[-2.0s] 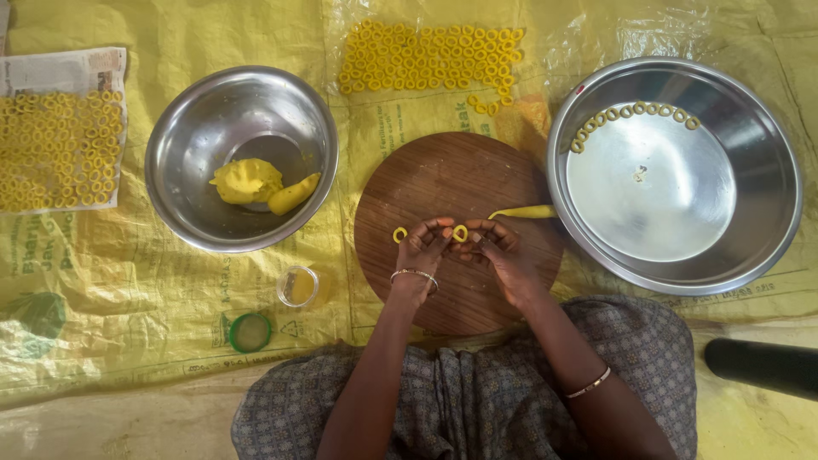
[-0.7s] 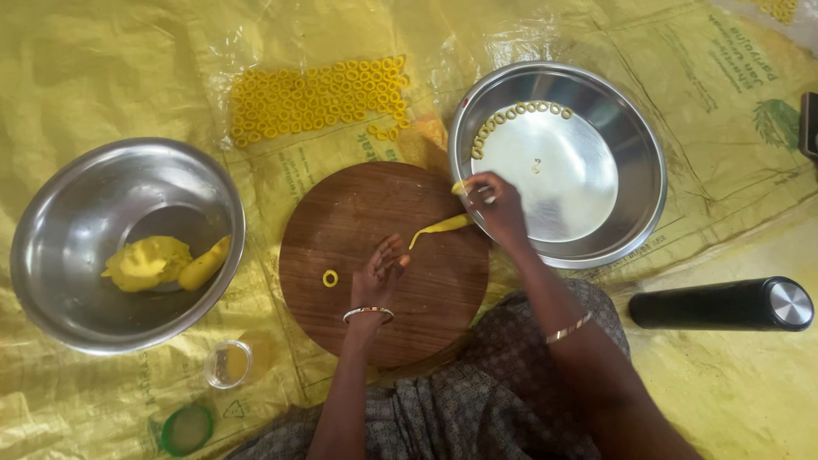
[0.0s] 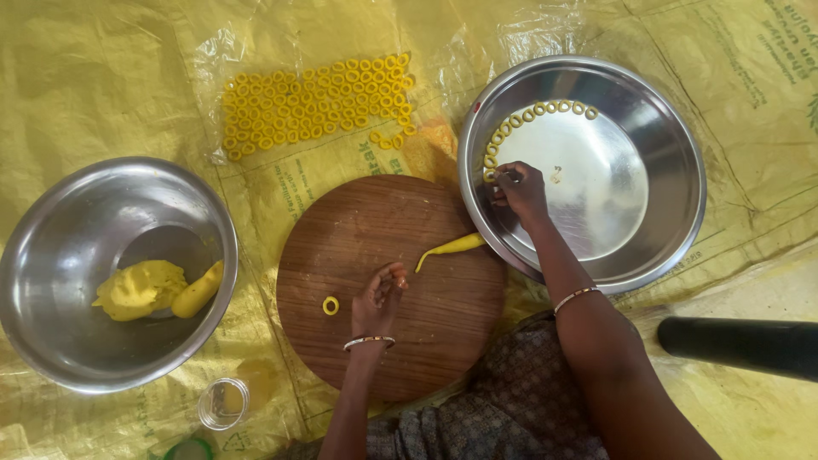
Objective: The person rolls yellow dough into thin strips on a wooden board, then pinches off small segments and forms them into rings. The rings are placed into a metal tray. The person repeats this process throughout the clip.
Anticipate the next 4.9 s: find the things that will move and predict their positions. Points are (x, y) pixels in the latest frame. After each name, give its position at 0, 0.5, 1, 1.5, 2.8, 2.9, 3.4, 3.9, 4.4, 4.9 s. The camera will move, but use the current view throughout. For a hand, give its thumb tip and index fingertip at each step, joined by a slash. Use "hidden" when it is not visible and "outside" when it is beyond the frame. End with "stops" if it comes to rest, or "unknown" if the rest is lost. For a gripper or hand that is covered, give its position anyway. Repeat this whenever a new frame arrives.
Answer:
small yellow dough ring: (491, 175) (489, 176) (490, 176) (490, 177) (475, 181) stops
small yellow dough ring: (331, 305) (331, 305) (331, 305) (331, 305) (321, 301) (322, 299) (341, 278) (373, 280) (453, 207) (493, 191)
left hand: (402, 281)/(398, 264) (399, 279)/(396, 264) (398, 279)/(397, 266) (394, 280)/(393, 267) (319, 298)/(315, 286) (320, 297)/(317, 286) (336, 278)/(331, 273) (366, 282)/(364, 269) (388, 282)/(373, 256) (387, 280)/(375, 258)
right hand: (495, 175)/(495, 172) (499, 175)/(500, 172) (507, 177)/(504, 172) (499, 187)/(496, 184) (405, 257)/(401, 246) (404, 263)/(400, 252) (394, 277)/(386, 259) (383, 281)/(376, 267) (461, 210)/(462, 201) (499, 188)/(500, 186)

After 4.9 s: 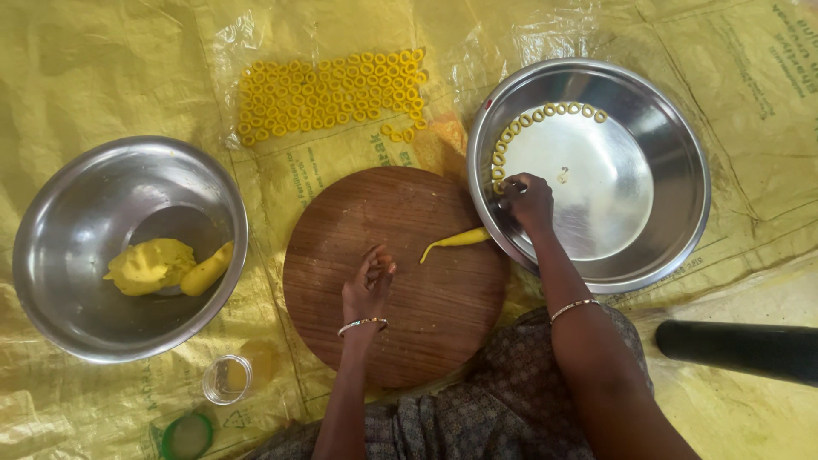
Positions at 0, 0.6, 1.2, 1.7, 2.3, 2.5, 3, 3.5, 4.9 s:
yellow dough strip: (458, 239) (458, 239) (438, 237) (376, 264) (374, 276) (374, 275) (374, 277) (372, 273) (377, 259)
small yellow dough ring: (498, 188) (498, 188) (476, 183) stops
left hand: (392, 268)/(381, 246) (392, 266)/(382, 248) (387, 269)/(380, 254) (369, 289)/(339, 254) (352, 279)/(352, 273) (351, 279)/(351, 271) (315, 292)/(309, 277) (316, 287)/(312, 273) (321, 283)/(321, 273)
right hand: (505, 186)/(506, 183) (510, 183)/(508, 183) (458, 242)/(450, 222) (400, 271)/(394, 246) (402, 271)/(386, 257) (393, 276)/(385, 251) (356, 321)/(353, 278) (357, 324)/(355, 276) (348, 294)/(359, 244)

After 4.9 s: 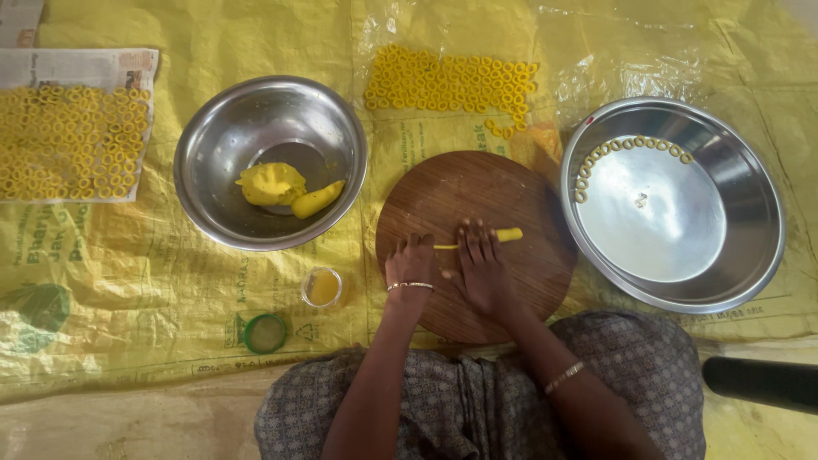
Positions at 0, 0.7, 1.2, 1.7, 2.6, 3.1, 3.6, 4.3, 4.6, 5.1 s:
right hand: (444, 269)/(463, 228) (449, 259)/(466, 220) (469, 285)/(478, 248) (456, 275)/(471, 233) (453, 257)/(473, 217) (460, 279)/(480, 238) (468, 271)/(473, 235) (464, 255)/(473, 218) (469, 277)/(478, 243) (457, 261)/(466, 223)

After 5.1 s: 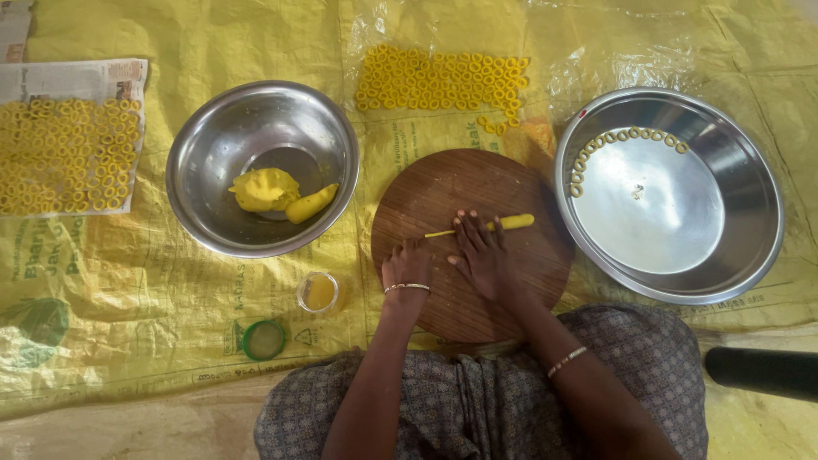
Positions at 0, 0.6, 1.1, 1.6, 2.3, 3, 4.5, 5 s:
yellow dough strip: (487, 226) (492, 240) (492, 238) (491, 227) (491, 227) (493, 222) (500, 234) (501, 236)
right hand: (450, 258)/(458, 220) (453, 277)/(465, 239) (461, 275)/(471, 238) (459, 256)/(473, 217) (462, 258)/(473, 220) (466, 246)/(479, 209) (477, 265)/(495, 228) (481, 273)/(498, 236)

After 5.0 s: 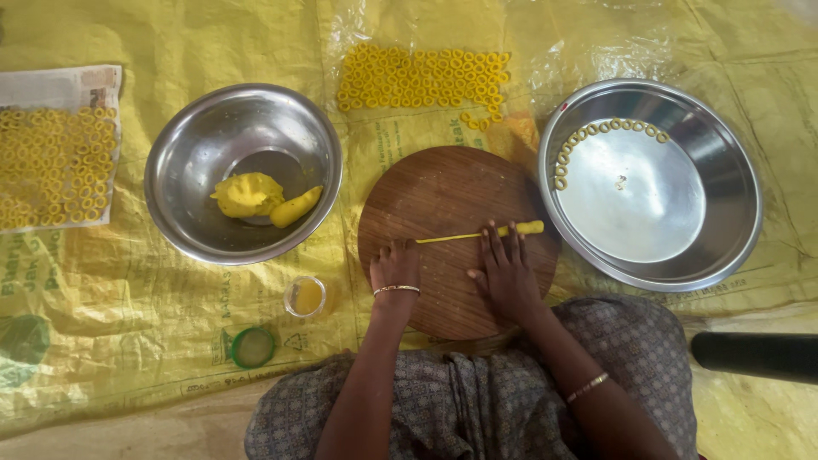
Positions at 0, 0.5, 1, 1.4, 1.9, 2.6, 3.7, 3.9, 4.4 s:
left hand: (408, 268)/(407, 248) (408, 261)/(406, 246) (409, 265)/(405, 251) (414, 263)/(406, 251) (409, 274)/(405, 253) (407, 266)/(405, 252) (413, 264)/(405, 252) (401, 268)/(400, 244) (418, 237)/(421, 225)
right hand: (471, 270)/(487, 232) (481, 263)/(494, 226) (473, 240)/(485, 202) (476, 267)/(493, 228) (479, 270)/(497, 231) (476, 258)/(498, 218) (486, 267)/(507, 229) (502, 245)/(514, 212) (507, 254)/(495, 237)

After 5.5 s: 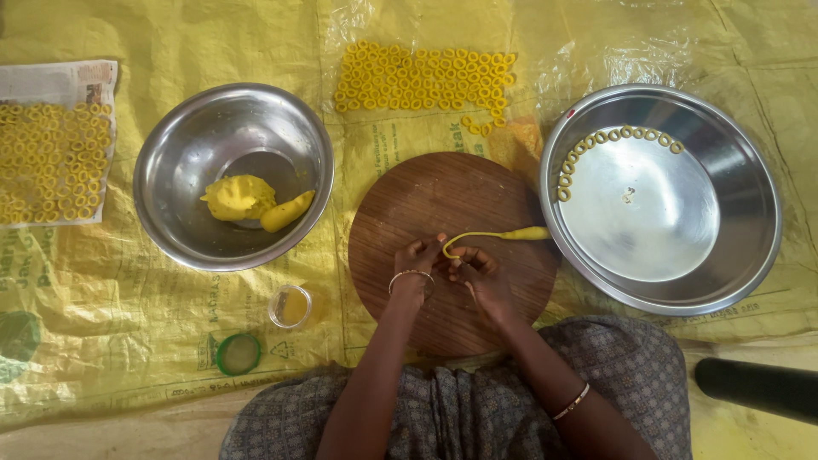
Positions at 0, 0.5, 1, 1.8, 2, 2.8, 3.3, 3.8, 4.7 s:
yellow dough strip: (496, 235) (501, 236) (509, 236) (514, 235) (514, 235) (515, 235) (503, 234) (503, 234) (514, 235)
small yellow dough ring: hidden (450, 251) (450, 249) (450, 247) (444, 246) (427, 246) (413, 245) stops
left hand: (442, 238)/(443, 244) (447, 245)/(447, 238) (448, 244)/(446, 239) (448, 248)/(444, 244) (447, 246)/(447, 236) (426, 240)/(425, 233) (412, 241)/(412, 237) (397, 255)/(400, 227) (477, 238)/(473, 236)
right hand: (458, 262)/(454, 254) (461, 251)/(459, 242) (458, 250)/(456, 243) (461, 255)/(458, 234) (460, 251)/(456, 237) (452, 264)/(448, 246) (487, 253)/(481, 240) (491, 260)/(483, 247) (478, 259)/(483, 245)

